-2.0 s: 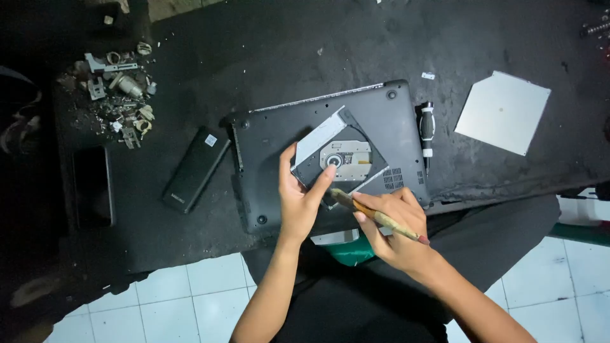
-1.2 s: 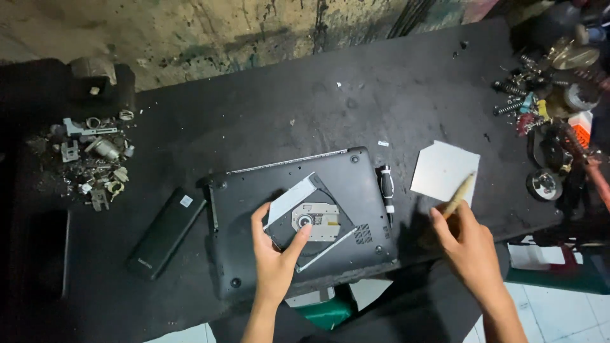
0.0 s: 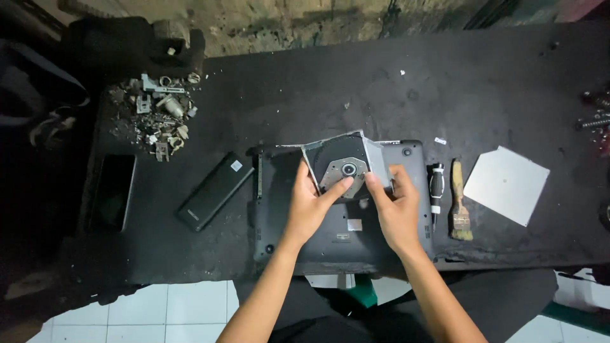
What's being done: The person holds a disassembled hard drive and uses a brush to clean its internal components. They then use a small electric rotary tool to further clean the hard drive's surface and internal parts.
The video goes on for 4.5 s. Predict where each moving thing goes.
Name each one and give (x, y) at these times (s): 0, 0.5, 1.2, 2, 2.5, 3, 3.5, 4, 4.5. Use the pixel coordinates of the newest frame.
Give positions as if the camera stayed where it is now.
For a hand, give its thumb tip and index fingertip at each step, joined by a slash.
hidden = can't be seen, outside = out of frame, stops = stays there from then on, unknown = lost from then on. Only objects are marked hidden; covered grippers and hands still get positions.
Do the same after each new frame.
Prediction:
left hand: (355, 183)/(329, 147) (354, 195)/(329, 147) (354, 181)/(329, 154) (356, 185)/(331, 151) (354, 188)/(323, 152) (352, 184)/(323, 155) (353, 195)/(328, 154) (361, 189)/(331, 157) (359, 186)/(330, 155)
right hand: (369, 174)/(372, 179) (383, 169)/(383, 174) (375, 172)/(376, 177) (382, 170)/(378, 176) (384, 168)/(375, 179) (382, 169)/(373, 179) (392, 169)/(384, 180) (386, 168)/(378, 178) (386, 168)/(377, 179)

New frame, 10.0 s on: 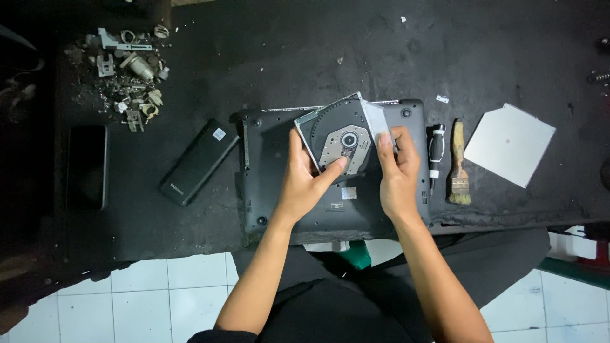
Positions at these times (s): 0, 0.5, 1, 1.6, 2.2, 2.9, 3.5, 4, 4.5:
left hand: (348, 161)/(318, 119) (347, 160)/(318, 118) (349, 161)/(317, 115) (340, 170)/(313, 118) (341, 174)/(314, 117) (349, 152)/(308, 117) (352, 156)/(313, 120) (349, 151)/(314, 120) (351, 150)/(313, 116)
right hand: (383, 133)/(372, 145) (384, 134)/(373, 145) (384, 135)/(374, 147) (384, 134)/(373, 146) (386, 133)/(376, 146) (376, 136)/(367, 147) (378, 137)/(368, 147) (366, 140)/(368, 143) (364, 141)/(369, 145)

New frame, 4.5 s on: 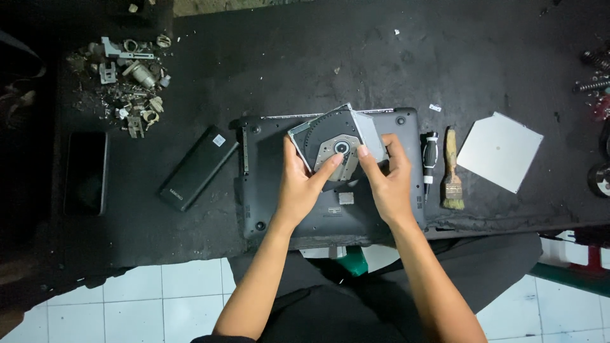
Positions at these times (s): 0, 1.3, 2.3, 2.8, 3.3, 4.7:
left hand: (349, 155)/(312, 122) (347, 154)/(308, 121) (334, 151)/(313, 127) (347, 157)/(314, 124) stops

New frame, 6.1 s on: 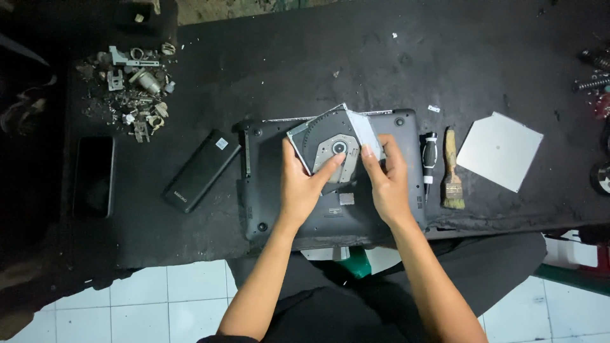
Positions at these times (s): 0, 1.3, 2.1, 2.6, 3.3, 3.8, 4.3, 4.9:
opened slim optical disc drive: (335, 147) (321, 166) (323, 170) (321, 171) (316, 164) stops
black and white screwdriver: (430, 163) (430, 163) (430, 163) (437, 163) (381, 163) (382, 163) (387, 162) (378, 174)
left hand: (344, 160)/(308, 129) (331, 182)/(296, 155) (331, 187)/(297, 155) (322, 186)/(302, 164) (323, 188)/(288, 153) (327, 184)/(298, 157) (332, 182)/(294, 151) (332, 182)/(293, 152)
right hand: (366, 149)/(362, 151) (447, 152)/(446, 147) (431, 175)/(424, 157) (435, 177)/(440, 150) (383, 169)/(418, 137) (382, 170)/(419, 133) (388, 167)/(435, 138) (362, 169)/(424, 167)

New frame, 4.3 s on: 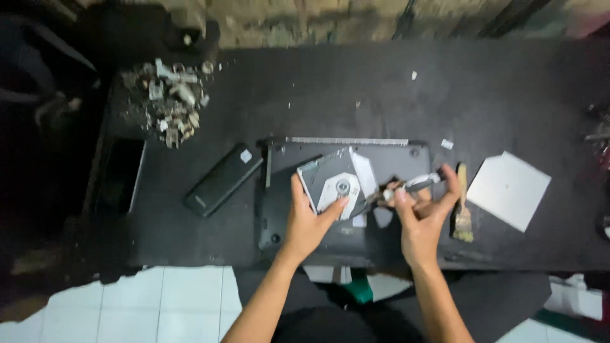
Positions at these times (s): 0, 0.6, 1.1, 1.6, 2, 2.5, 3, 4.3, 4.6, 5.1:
black and white screwdriver: (402, 189) (396, 198) (389, 199) (381, 198) (380, 199) (373, 206) (383, 201) (376, 212) (384, 206) (386, 207)
left hand: (351, 201)/(316, 170) (351, 202)/(316, 170) (347, 198)/(317, 171) (345, 199)/(317, 172) (338, 192)/(315, 169) (330, 188)/(314, 166) (332, 196)/(318, 171) (331, 190)/(314, 165) (332, 197)/(319, 172) (335, 196)/(321, 169)
right hand: (403, 193)/(449, 170) (380, 192)/(441, 195) (374, 196)/(426, 195) (367, 197)/(413, 195) (367, 199)/(408, 197) (359, 207)/(397, 194) (369, 198)/(416, 199) (363, 211)/(404, 202) (369, 202)/(415, 204) (372, 203)/(417, 207)

